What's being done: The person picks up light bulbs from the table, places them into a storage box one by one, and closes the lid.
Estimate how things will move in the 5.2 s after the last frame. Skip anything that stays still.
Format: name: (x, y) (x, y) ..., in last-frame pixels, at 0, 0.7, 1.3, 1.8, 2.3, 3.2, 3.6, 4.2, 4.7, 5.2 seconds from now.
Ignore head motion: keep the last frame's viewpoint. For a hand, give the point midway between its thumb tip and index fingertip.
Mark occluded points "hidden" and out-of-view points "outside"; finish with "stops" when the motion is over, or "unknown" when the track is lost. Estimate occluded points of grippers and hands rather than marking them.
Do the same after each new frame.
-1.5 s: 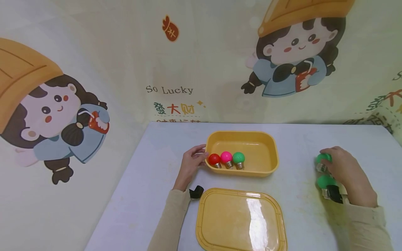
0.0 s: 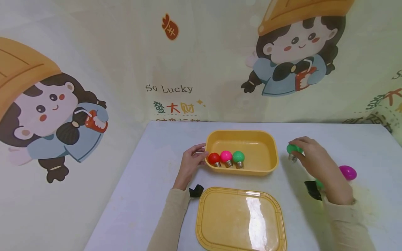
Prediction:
green light bulb: (293, 151) (283, 150) (276, 148) (267, 150) (261, 153) (255, 157) stops
right hand: (293, 151) (282, 150) (275, 148) (266, 150) (260, 152) (254, 157) (254, 158) (254, 155) (258, 155) (266, 156)

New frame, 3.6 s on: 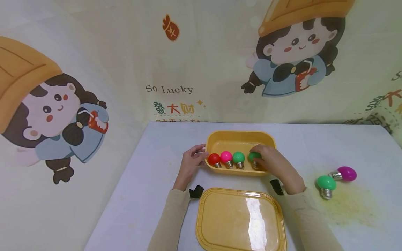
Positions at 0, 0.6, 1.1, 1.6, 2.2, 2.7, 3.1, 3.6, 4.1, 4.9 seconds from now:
right hand: (254, 158) (254, 156) (258, 156) (266, 156) (276, 160) (288, 163) (299, 166) (307, 171) (313, 177) (320, 181)

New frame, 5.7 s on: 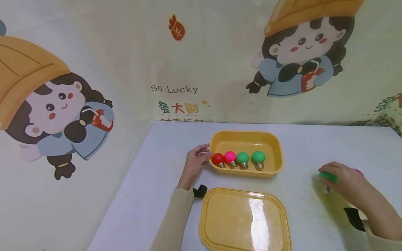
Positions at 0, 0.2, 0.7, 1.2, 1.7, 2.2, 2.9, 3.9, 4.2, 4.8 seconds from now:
green light bulb: (327, 181) (324, 178) (314, 171) (302, 165) (290, 160) (281, 155) (272, 155) (267, 160) stops
right hand: (323, 180) (320, 177) (309, 170) (298, 164) (286, 159) (277, 155) (268, 155) (263, 160) stops

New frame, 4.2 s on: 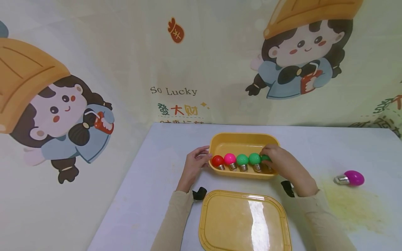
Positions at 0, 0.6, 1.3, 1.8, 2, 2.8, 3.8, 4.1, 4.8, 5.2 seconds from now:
purple light bulb: (351, 178) (351, 178) (351, 178) (351, 178) (351, 178) (351, 178) (351, 178) (350, 177) (346, 171) (336, 164)
right hand: (263, 162) (264, 159) (276, 158) (291, 158) (297, 159) (323, 164) (355, 173) unknown

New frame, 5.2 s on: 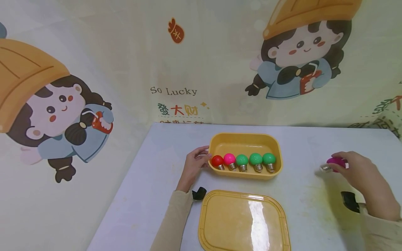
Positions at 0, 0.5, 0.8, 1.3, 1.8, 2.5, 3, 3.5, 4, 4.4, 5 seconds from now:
purple light bulb: (335, 163) (321, 158) (313, 155) (298, 152) (291, 149) (277, 146) (267, 147) (261, 147) (260, 146) (257, 148) (256, 148)
right hand: (335, 166) (320, 160) (311, 158) (296, 155) (290, 150) (276, 148) (266, 148) (260, 147) stops

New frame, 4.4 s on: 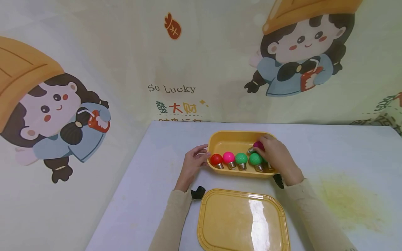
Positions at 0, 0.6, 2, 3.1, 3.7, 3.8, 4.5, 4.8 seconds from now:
left hand: (210, 150) (210, 150) (203, 161) (207, 180) (209, 187) (209, 189) (210, 194) (210, 194)
right hand: (257, 146) (258, 147) (282, 162) (281, 187) (276, 200) (276, 200) stops

